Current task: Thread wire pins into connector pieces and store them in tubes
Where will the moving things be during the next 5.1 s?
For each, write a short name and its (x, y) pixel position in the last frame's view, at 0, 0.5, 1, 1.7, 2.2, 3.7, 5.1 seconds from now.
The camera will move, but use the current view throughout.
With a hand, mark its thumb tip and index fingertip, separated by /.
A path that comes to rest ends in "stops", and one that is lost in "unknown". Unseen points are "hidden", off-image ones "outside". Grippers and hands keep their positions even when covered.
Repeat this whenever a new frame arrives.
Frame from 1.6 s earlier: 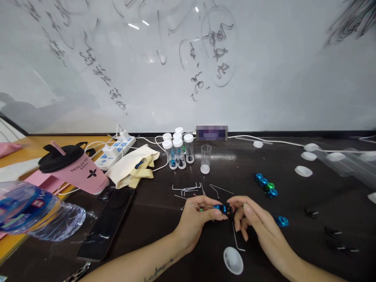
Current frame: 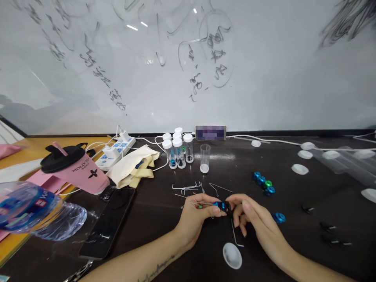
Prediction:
right hand: (240, 202)/(227, 201) (240, 202)/(228, 201) (239, 203)/(226, 202) (240, 204)/(227, 202) (240, 203)/(227, 203) (230, 210)/(226, 206) (239, 204)/(227, 201)

